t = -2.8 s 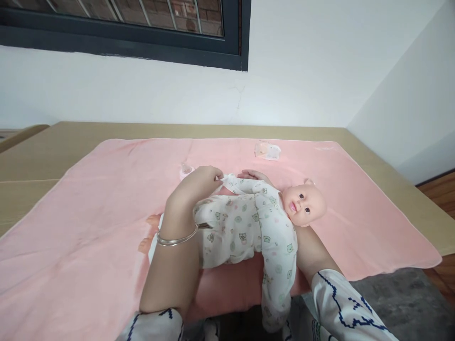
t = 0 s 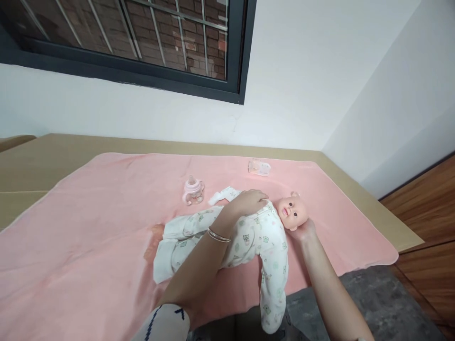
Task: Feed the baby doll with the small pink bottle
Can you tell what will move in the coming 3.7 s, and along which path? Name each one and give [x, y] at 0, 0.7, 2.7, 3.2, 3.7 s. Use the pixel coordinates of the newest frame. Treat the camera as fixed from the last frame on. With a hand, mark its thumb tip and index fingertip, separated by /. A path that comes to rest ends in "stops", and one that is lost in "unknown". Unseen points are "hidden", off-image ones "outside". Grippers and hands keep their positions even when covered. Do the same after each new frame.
baby doll in white patterned pajamas: [245, 233] [243, 237] [241, 242] stops
small pink baby bottle with handles: [193, 190] [193, 190] [187, 192] [191, 195] [270, 189]
left hand: [270, 206]/[269, 200] [255, 215]/[255, 208] unknown
right hand: [295, 201]/[282, 199] [317, 220]/[311, 215] [191, 191]/[188, 181] [199, 199]/[200, 191] [269, 184]/[268, 181]

